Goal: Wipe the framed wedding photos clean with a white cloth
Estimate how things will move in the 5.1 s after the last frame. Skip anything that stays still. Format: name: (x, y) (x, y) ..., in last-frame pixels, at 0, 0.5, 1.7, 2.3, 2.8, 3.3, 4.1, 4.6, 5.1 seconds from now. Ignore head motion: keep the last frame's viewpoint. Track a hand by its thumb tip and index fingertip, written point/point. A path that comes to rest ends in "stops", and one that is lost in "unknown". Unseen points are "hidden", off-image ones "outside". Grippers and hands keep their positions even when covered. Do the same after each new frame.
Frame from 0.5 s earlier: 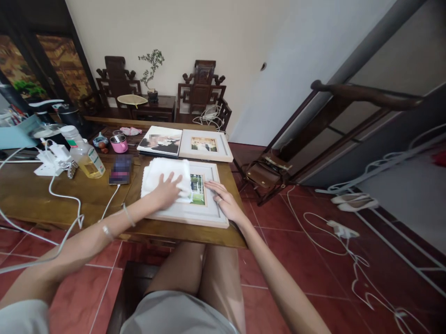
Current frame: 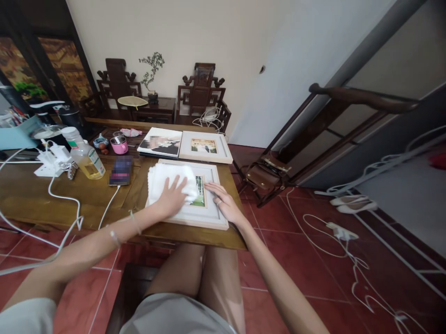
white cloth: (172, 185) (174, 191) (181, 195) (195, 170) (152, 174) (158, 176) (159, 196) (159, 169) (158, 193)
left hand: (183, 201)/(186, 198) (184, 210)/(189, 207) (196, 220)/(197, 218) (196, 181)/(204, 182) (153, 186)/(163, 188) (163, 191)/(172, 187) (173, 218)/(173, 215) (174, 181)/(170, 179) (174, 210)/(171, 209)

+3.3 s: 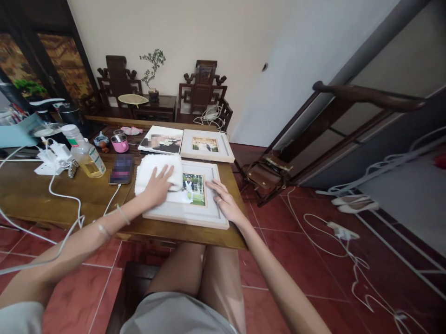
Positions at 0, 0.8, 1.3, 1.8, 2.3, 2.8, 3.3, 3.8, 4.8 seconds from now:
white cloth: (159, 174) (160, 195) (160, 168) (159, 192) (167, 178) (175, 185) (179, 190) (178, 176) (193, 191)
left hand: (164, 190)/(173, 186) (174, 217)/(174, 214) (175, 179)/(172, 178) (175, 210)/(172, 208) (183, 190)/(182, 188) (189, 200)/(189, 198) (191, 211)/(193, 210) (194, 190)/(192, 188) (211, 213)/(206, 212)
right hand: (214, 197)/(205, 184) (211, 195)/(204, 183) (213, 196)/(205, 184) (214, 196)/(205, 185) (214, 198)/(205, 185) (214, 197)/(205, 185) (214, 198)/(205, 184) (214, 198)/(205, 184) (224, 185)/(212, 177)

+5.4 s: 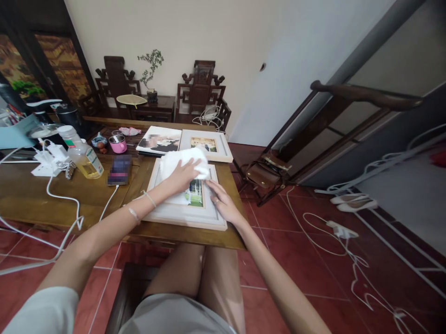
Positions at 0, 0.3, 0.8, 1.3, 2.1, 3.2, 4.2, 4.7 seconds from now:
white cloth: (184, 165) (190, 166) (152, 173) (156, 179) (157, 189) (159, 167) (162, 161) (166, 210)
left hand: (185, 179)/(200, 177) (194, 180)/(205, 181) (152, 186)/(164, 187) (168, 195)/(171, 191) (170, 207)/(173, 206) (172, 180)/(173, 177) (175, 173)/(176, 170) (176, 238)/(182, 234)

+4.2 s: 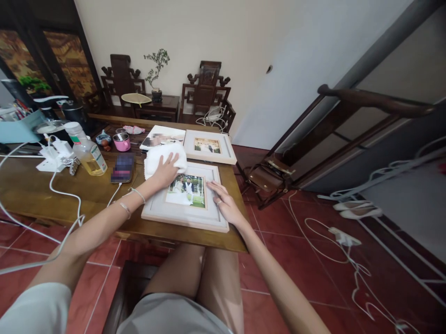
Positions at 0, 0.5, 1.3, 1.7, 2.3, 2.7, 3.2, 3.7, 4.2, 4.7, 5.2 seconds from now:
white cloth: (165, 161) (168, 209) (175, 211) (178, 168) (185, 199) (192, 196) (191, 170) (168, 164) (155, 206) (160, 166) (161, 202)
left hand: (178, 172)/(179, 170) (177, 238)/(183, 233) (188, 237)/(191, 232) (189, 184)/(191, 182) (201, 222)/(202, 217) (207, 221)/(206, 219) (194, 185)/(207, 180) (170, 175)/(180, 177) (157, 233)/(172, 228) (172, 180)/(172, 179) (175, 222)/(178, 219)
right hand: (214, 197)/(206, 185) (214, 197)/(206, 185) (214, 198)/(206, 185) (214, 198)/(206, 184) (213, 193)/(207, 181) (218, 188)/(210, 179) (212, 198)/(206, 185) (215, 201)/(206, 185) stops

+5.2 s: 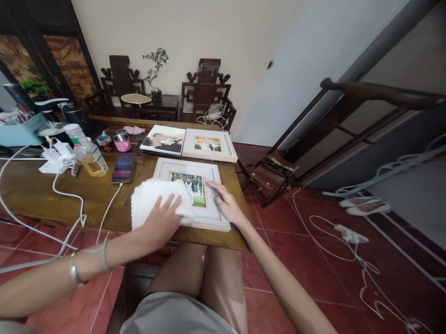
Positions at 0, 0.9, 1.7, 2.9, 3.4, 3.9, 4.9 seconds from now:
white cloth: (162, 201) (169, 197) (177, 203) (187, 165) (188, 210) (200, 168) (169, 195)
left hand: (176, 221)/(179, 218) (181, 215)/(185, 211) (188, 226)/(194, 223) (189, 177)/(199, 176) (196, 235)/(202, 232) (205, 180)/(211, 180) (176, 217)/(183, 217)

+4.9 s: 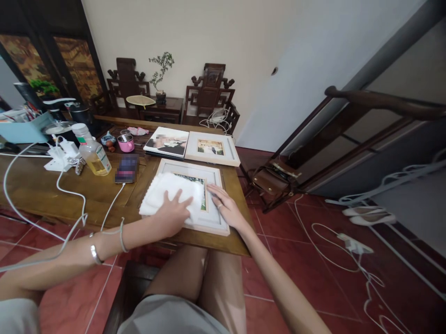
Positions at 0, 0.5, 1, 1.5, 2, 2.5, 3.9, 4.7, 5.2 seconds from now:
white cloth: (171, 197) (159, 178) (161, 178) (157, 205) (169, 169) (175, 217) (194, 205) (179, 168) (156, 202)
left hand: (177, 219)/(185, 219) (163, 197)/(168, 195) (167, 194)/(174, 192) (165, 231)/(172, 224) (180, 181)/(182, 179) (182, 244)/(191, 241) (202, 225)/(205, 227) (178, 181)/(190, 184) (154, 225)/(170, 223)
right hand: (213, 197)/(205, 188) (218, 201)/(205, 190) (218, 202)/(206, 190) (219, 202)/(206, 189) (218, 202)/(207, 190) (218, 202)/(207, 189) (220, 192)/(214, 181) (219, 203)/(206, 189) (219, 203)/(207, 189)

